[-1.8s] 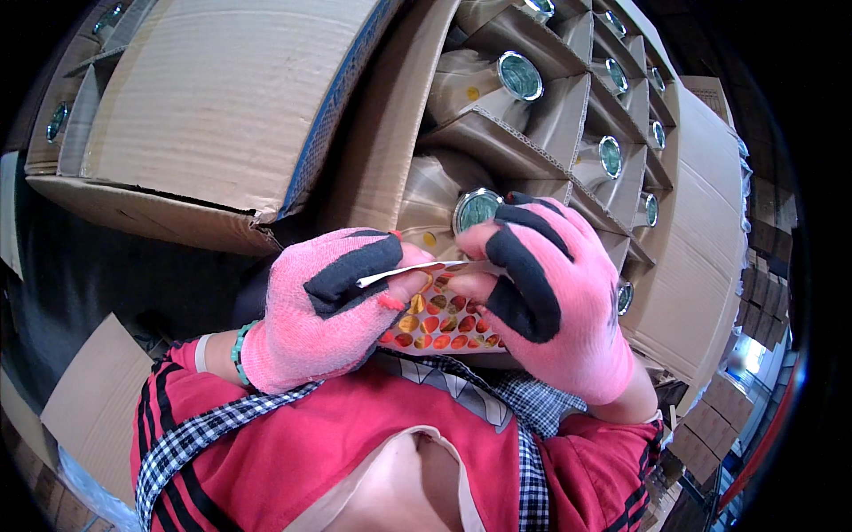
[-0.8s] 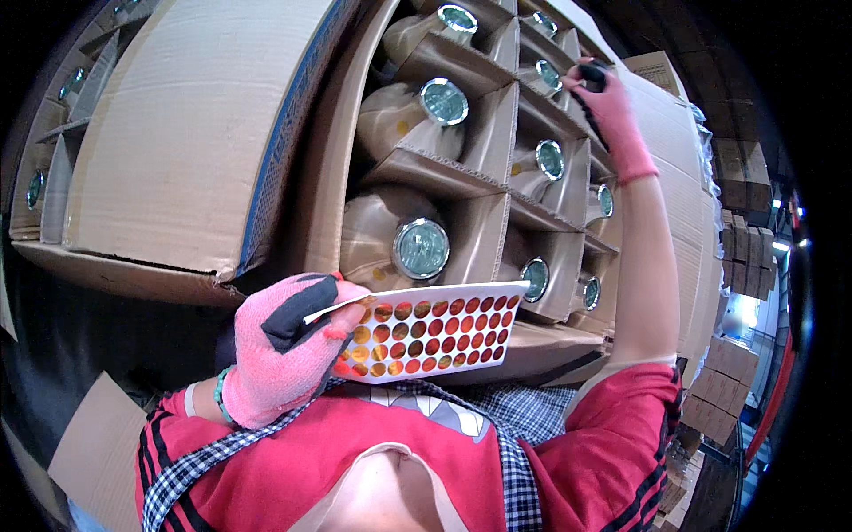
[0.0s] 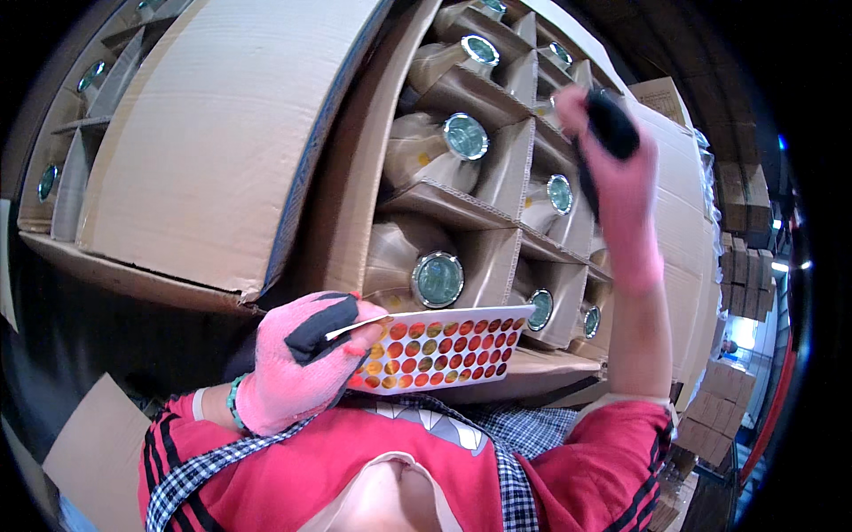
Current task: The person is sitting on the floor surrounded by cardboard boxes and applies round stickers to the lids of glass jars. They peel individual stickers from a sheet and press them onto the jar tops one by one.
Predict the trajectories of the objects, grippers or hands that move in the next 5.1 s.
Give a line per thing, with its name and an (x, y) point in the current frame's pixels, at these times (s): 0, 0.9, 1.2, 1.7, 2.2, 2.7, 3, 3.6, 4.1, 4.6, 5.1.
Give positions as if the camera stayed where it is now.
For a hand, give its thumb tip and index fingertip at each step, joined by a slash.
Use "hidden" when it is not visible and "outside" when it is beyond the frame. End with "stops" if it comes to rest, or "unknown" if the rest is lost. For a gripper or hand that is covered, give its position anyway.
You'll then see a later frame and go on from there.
sheet of round gold stickers: (437, 348) (368, 347) (369, 345) (373, 353) (375, 348) (420, 350) (419, 349) (398, 334) (366, 338) (364, 333) (371, 330)
round gold sticker: hidden hidden hidden (383, 315) (388, 307) (488, 40) (467, 48) (439, 60) stops
left hand: (368, 339)/(373, 318) (342, 330)/(351, 303) (344, 327)/(352, 302) (352, 335)/(354, 315) (349, 330)/(348, 304) (353, 331)/(360, 313) (351, 334)/(356, 317) (341, 322)/(346, 307) (329, 312)/(345, 297) (331, 311)/(348, 294) (344, 319)/(351, 298)
right hand: (552, 126)/(560, 107) (411, 323)/(393, 305) (405, 320)/(399, 298) (409, 328)/(409, 309) (411, 331)/(400, 307) (496, 46)/(505, 41) (435, 55)/(449, 38) (442, 156)/(437, 111) (371, 302)/(373, 277) (384, 302)/(383, 288) (395, 304)/(388, 281)

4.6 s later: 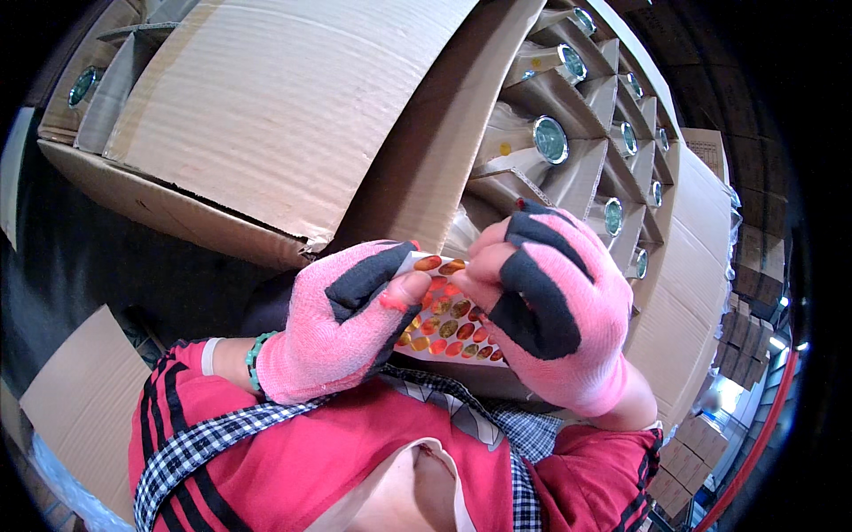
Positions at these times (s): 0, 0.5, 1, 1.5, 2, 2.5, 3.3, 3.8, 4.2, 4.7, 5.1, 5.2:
sheet of round gold stickers: (450, 313) (452, 311) (448, 314) (513, 345) (510, 320) (514, 310) (483, 336) (503, 336) (506, 325) (506, 321) (501, 284) (501, 299)
round gold sticker: (427, 263) (433, 266) (438, 269) hidden hidden hidden (466, 275) (661, 77) hidden hidden hidden hidden
left hand: (421, 283)/(433, 269) (425, 294)/(431, 273) (427, 293)/(429, 270) (424, 342)/(448, 328) (440, 309)/(436, 296) (457, 296)/(438, 281) (450, 303)/(457, 271) (438, 304)/(442, 290) (450, 298)/(449, 290) (445, 296)/(453, 285) (399, 254)/(403, 242) (410, 266)/(417, 248)
right hand: (474, 285)/(488, 272) (480, 289)/(487, 266) (476, 288)/(488, 278) (701, 138)/(699, 139) (647, 136)/(653, 136) (677, 128)/(684, 128) (487, 293)/(499, 272) (670, 91)/(667, 86) (619, 79)/(625, 77) (624, 79)/(628, 68) (661, 209)/(658, 184) (593, 295)/(604, 251)

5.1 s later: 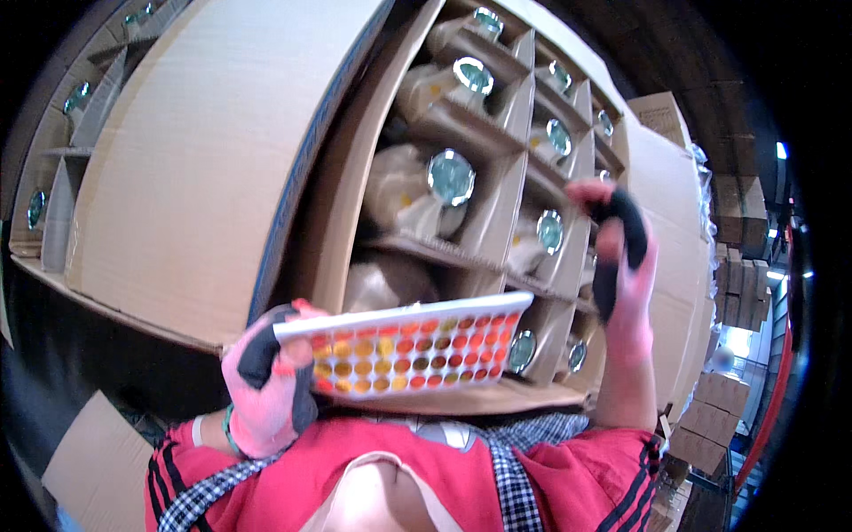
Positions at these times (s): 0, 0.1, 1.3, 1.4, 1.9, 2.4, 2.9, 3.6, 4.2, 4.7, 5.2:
sheet of round gold stickers: (410, 348) (410, 364) (415, 416) (415, 417) (401, 407) (383, 390) (386, 396) (406, 373) (391, 413) (175, 262) (17, 297)
left hand: (300, 342)/(313, 323) (310, 352)/(323, 329) (320, 407)/(323, 380) (318, 406)/(320, 378) (299, 384)/(300, 360) (290, 375)/(291, 354) (296, 393)/(304, 373) (311, 407)/(316, 378) (282, 420)/(296, 391) (64, 273)/(87, 247) unknown
right hand: (593, 223)/(590, 191) (517, 338)/(530, 286) (505, 416)/(500, 391) (514, 410)/(505, 390) (510, 380)/(523, 352) (512, 370)/(525, 371) (479, 15)/(487, 18) (475, 26)/(483, 9) (534, 361)/(535, 346) (471, 377)/(499, 345) (447, 401)/(473, 369)

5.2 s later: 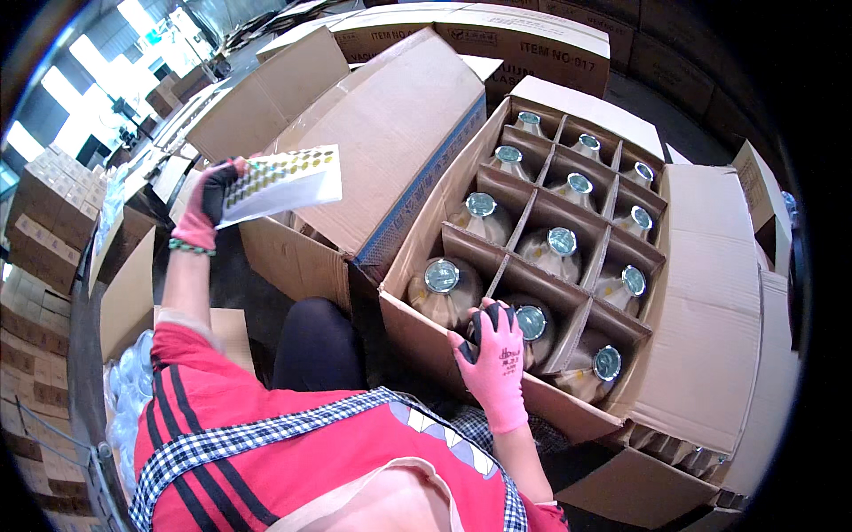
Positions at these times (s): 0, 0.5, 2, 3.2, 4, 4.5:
sheet of round gold stickers: (280, 184) (430, 360) (251, 242) (256, 232) (278, 218) (301, 219)
large cardboard box flap: (373, 140) (471, 181) (416, 180) stops
left hand: (240, 163)/(248, 165) (433, 290)/(440, 285) (228, 227)/(237, 225) (221, 212)/(227, 214) (267, 210)/(271, 208) (282, 201)/(281, 204)
right hand: (456, 338)/(478, 317) (512, 328)/(523, 308) (395, 307)/(409, 295) (415, 305)/(422, 283) (294, 228)/(307, 219) (328, 493)/(335, 502)

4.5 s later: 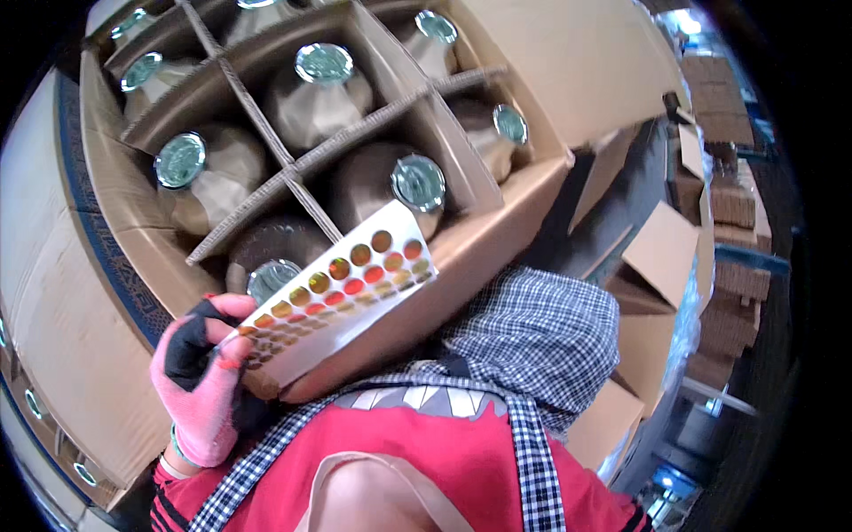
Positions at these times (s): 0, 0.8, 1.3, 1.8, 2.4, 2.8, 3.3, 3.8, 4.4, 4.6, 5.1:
sheet of round gold stickers: (335, 293) (410, 328) (371, 400) (395, 361) (368, 355) (369, 351) (367, 362) (353, 351) (357, 350) (358, 350) (355, 375)
left hand: (242, 339)/(237, 346) (323, 374)/(311, 375) (324, 467)/(282, 426) (300, 379)/(297, 354) (280, 374)/(273, 335) (278, 370)/(271, 334) (279, 380)/(275, 346) (263, 374)/(251, 333) (263, 374)/(251, 340) (258, 373)/(251, 346) (283, 390)/(266, 351)
right hand: (556, 372)/(560, 368) (619, 311)/(618, 299) (488, 308)/(485, 302) (464, 299)/(470, 289) (466, 279)/(456, 262) (478, 268)/(455, 239) (456, 264)/(465, 258) (547, 223)/(553, 217) (512, 134)/(510, 113) (555, 188)/(571, 167) (447, 276)/(450, 276)

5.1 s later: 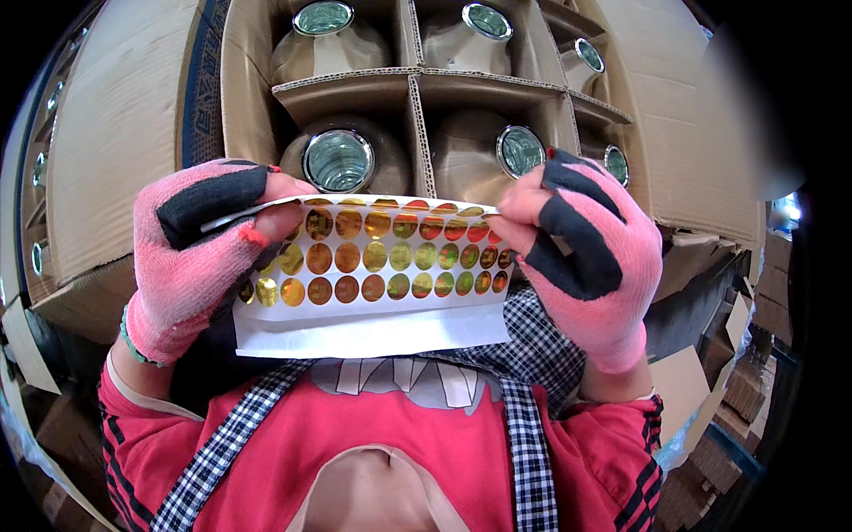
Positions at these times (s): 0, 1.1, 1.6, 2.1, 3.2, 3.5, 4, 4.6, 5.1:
sheet of round gold stickers: (375, 269) (355, 276) (326, 241) (269, 365) (340, 245) (340, 252) (354, 189) (341, 197) (313, 198)
round gold sticker: (493, 214) (468, 184) hidden hidden hidden hidden hidden hidden hidden
left hand: (287, 230)/(292, 196) (299, 232)/(313, 210) (264, 190)/(277, 168) (249, 352)/(267, 288) (272, 214)/(279, 183) (274, 208)/(283, 183) (252, 141)/(264, 130) (239, 149)/(252, 136) (239, 158)/(259, 131)
right hand: (519, 224)/(527, 214) (488, 243)/(493, 214) (495, 214)/(500, 205) (336, 209)/(328, 199) (486, 198)/(477, 159) (489, 188)/(492, 162) (621, 50)/(619, 47) (580, 40)/(579, 25) (403, 140)/(395, 95)

